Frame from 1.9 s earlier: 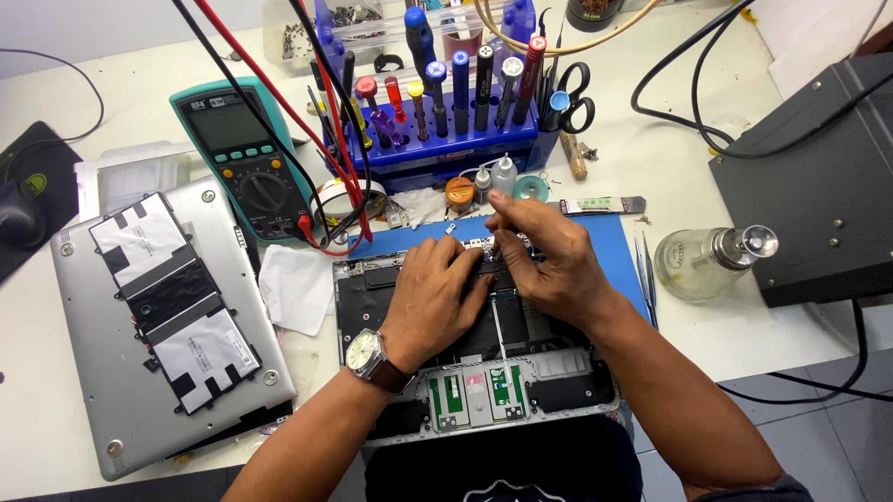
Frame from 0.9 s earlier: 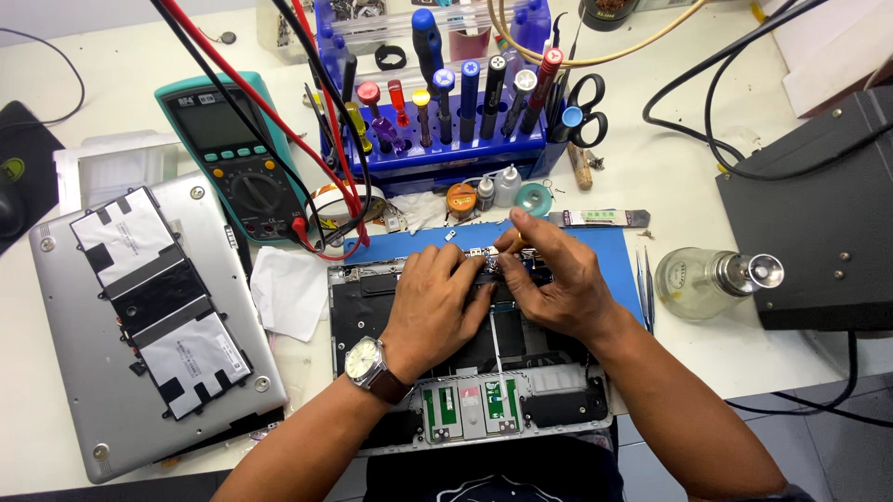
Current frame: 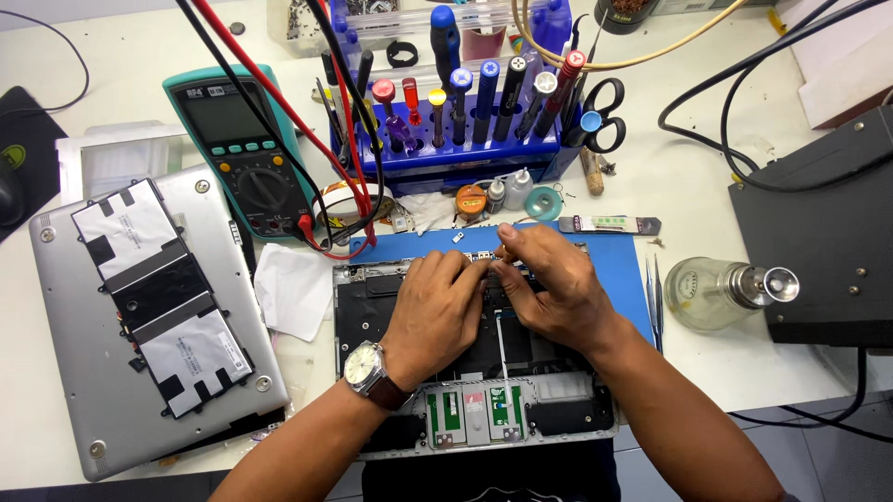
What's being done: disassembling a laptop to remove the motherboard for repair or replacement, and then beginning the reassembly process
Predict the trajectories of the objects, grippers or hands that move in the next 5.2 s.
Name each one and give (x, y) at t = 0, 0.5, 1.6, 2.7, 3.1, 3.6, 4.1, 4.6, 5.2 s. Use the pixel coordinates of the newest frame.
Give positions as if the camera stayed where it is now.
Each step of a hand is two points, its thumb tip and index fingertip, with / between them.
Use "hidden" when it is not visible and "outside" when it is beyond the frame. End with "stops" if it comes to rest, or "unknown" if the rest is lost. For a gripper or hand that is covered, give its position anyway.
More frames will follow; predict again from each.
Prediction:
gold precision screwdriver: (504, 251) (529, 239) (497, 239) (516, 260) (519, 268) (492, 281) (468, 295) hidden hidden
left hand: (482, 282)/(489, 267) (488, 286)/(489, 263) (431, 247)/(430, 241) (406, 226)/(420, 229) (438, 243)/(436, 238) (433, 248)/(448, 225) (429, 245)/(436, 206) (428, 246)/(436, 208) (421, 246)/(433, 207)
right hand: (498, 265)/(496, 224) (517, 254)/(546, 194) (490, 242)/(505, 222) (515, 263)/(557, 212) (511, 270)/(542, 232) (488, 285)/(494, 242) (472, 293)/(475, 259) (448, 321)/(436, 305) (441, 313)/(417, 294)

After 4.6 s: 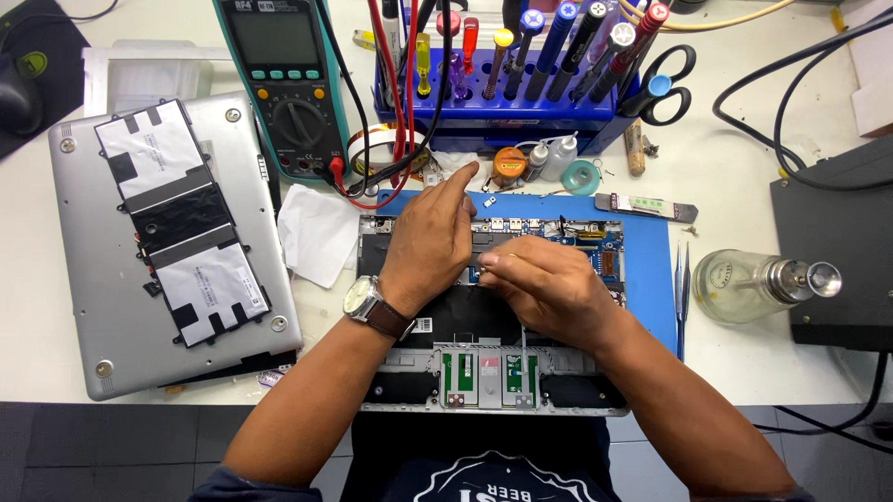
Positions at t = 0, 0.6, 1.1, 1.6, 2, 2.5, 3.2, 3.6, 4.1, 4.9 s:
left hand: (464, 202)/(477, 164) (458, 201)/(474, 162) (452, 261)/(475, 253) (485, 274)/(490, 279) (488, 279)/(488, 272) (493, 283)/(474, 265) (498, 291)/(484, 256) (489, 306)/(474, 256) (487, 299)/(470, 259) (481, 289)/(471, 260)
right hand: (482, 276)/(477, 255) (477, 267)/(459, 241) (484, 262)/(471, 238) (486, 269)/(471, 257) (495, 265)/(478, 238) (480, 267)/(475, 232) (483, 272)/(480, 236) (485, 271)/(490, 225) (494, 263)/(497, 215) (494, 264)/(498, 211)

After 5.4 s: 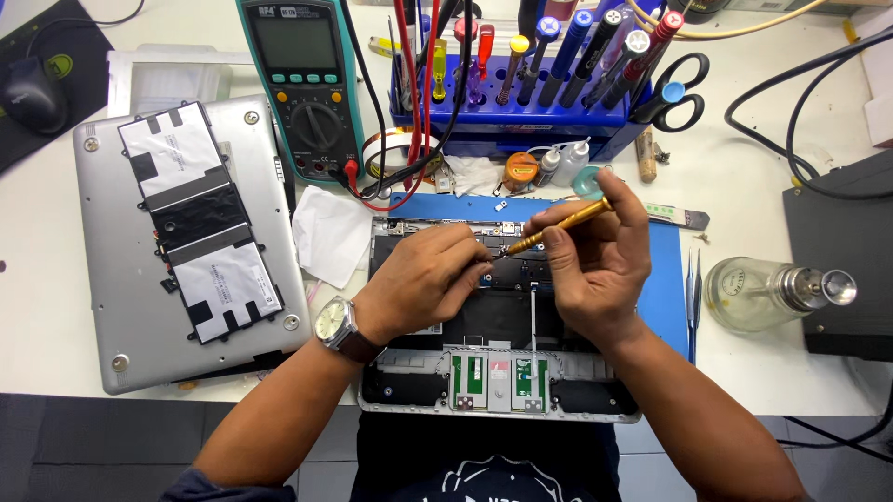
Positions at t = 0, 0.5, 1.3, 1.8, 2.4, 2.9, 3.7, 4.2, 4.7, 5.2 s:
gold precision screwdriver: (555, 227) (549, 201) (550, 212) (511, 232) (559, 199) (638, 219) (618, 229) (664, 222) (635, 220) (635, 231)
left hand: (488, 264)/(484, 262) (468, 210)/(459, 216) (450, 214)/(454, 207) (420, 214)/(419, 224) (433, 257)/(420, 223) (436, 257)/(414, 239) (507, 293)/(496, 230) (511, 291)/(497, 232) (551, 303)/(549, 226) (539, 294)/(539, 212)
right hand: (550, 231)/(606, 172) (539, 204)/(567, 173) (547, 213)/(579, 180) (502, 232)/(528, 180) (548, 185)/(579, 125) (634, 205)/(674, 161) (615, 215)/(653, 173) (679, 202)/(726, 165) (630, 214)/(671, 165) (637, 226)/(679, 186)

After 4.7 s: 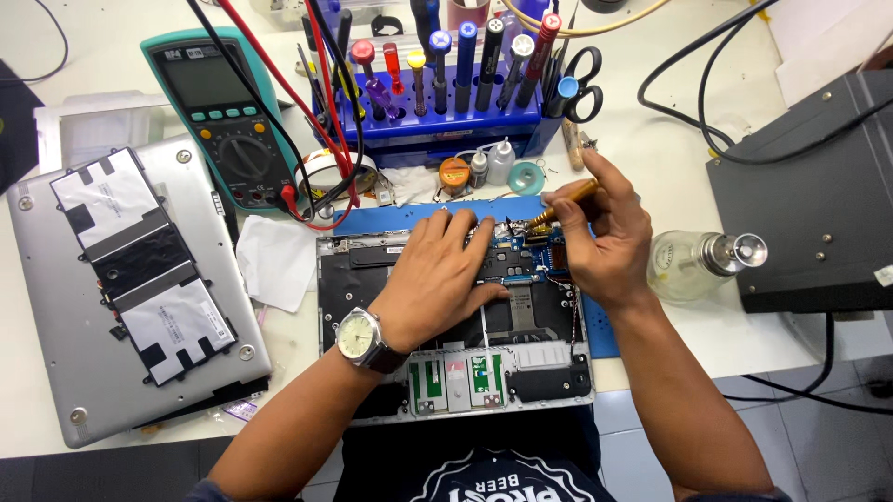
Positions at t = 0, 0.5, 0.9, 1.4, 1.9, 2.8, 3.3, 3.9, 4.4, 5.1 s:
gold precision screwdriver: (561, 206) (564, 216) (574, 217) (580, 220) (576, 224) (573, 226) (583, 222) (576, 217) (563, 220) (553, 223)
left hand: (502, 295)/(490, 221) (489, 289)/(477, 209) (485, 288)/(484, 215) (500, 292)/(503, 243) (498, 289)/(507, 235) (471, 292)/(467, 191) (468, 290)/(463, 190) (464, 299)/(446, 188) (454, 287)/(442, 193) (397, 229)/(426, 184)
right hand: (557, 202)/(584, 151) (565, 212)/(595, 169) (578, 209)/(607, 173) (579, 210)/(601, 176) (579, 210)/(594, 175) (574, 213)/(590, 179) (586, 206)/(607, 171) (569, 203)/(579, 158) (556, 205)/(568, 160) (546, 221)/(536, 182)

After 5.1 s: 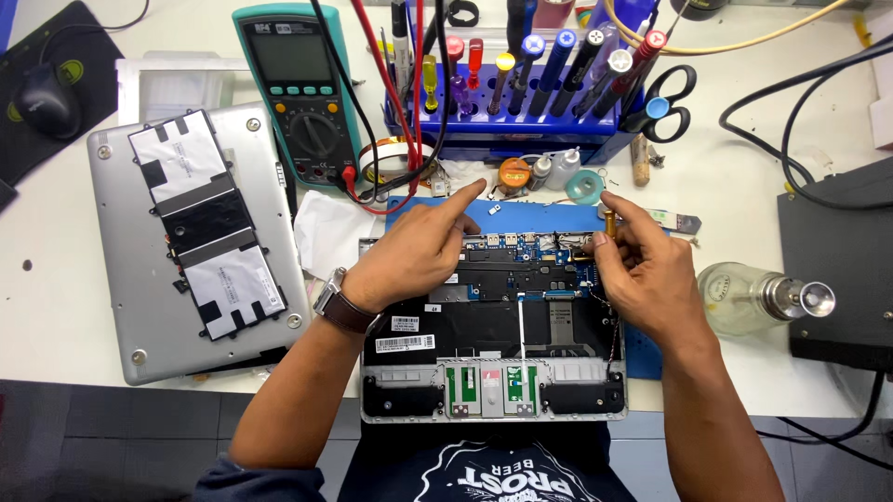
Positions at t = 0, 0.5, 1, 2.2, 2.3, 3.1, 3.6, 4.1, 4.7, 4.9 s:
gold precision screwdriver: (610, 240) (608, 240) (599, 261) (598, 265) (596, 263) (605, 267) (614, 275) (628, 267) (648, 253) (646, 250)
left hand: (454, 225)/(488, 183) (462, 231)/(482, 210) (461, 254)/(454, 252) (458, 246)/(447, 251) (458, 245)/(447, 250) (455, 246)/(450, 249) (494, 262)/(492, 245) (543, 262)/(574, 252) (568, 237)/(564, 234) (566, 231)/(563, 227)
right hand: (603, 236)/(599, 195) (600, 243)/(595, 198) (589, 250)/(583, 206) (589, 256)/(576, 209) (586, 257)/(574, 212) (593, 249)/(582, 210) (607, 258)/(593, 209) (620, 244)/(612, 194) (643, 227)/(647, 183) (645, 223)/(651, 183)

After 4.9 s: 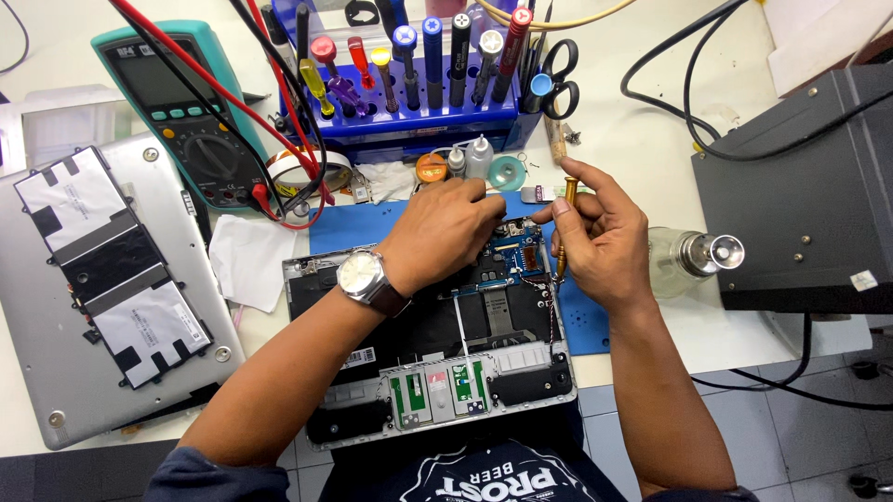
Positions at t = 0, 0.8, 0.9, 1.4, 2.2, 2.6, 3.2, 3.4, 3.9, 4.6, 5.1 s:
gold precision screwdriver: (565, 229) (564, 218) (564, 217) (585, 214) (574, 223) (574, 224) (539, 242) (538, 246) (530, 268) stops
left hand: (492, 221)/(489, 217) (503, 220)/(465, 212) (503, 218)/(465, 210) (503, 219)/(461, 212) (413, 262)/(409, 242) (409, 301)/(371, 256) (411, 294)/(372, 254) (410, 291)/(374, 255) (465, 309)/(445, 266) (512, 291)/(508, 259) (525, 293)/(529, 257)
right hand: (559, 203)/(559, 163) (568, 192)/(595, 145) (567, 192)/(595, 144) (596, 183)/(621, 142) (581, 193)/(594, 159) (572, 197)/(590, 162) (527, 235)/(549, 192) (525, 239)/(544, 199) (513, 273)/(531, 257) (520, 273)/(526, 249) (539, 269)/(545, 243)

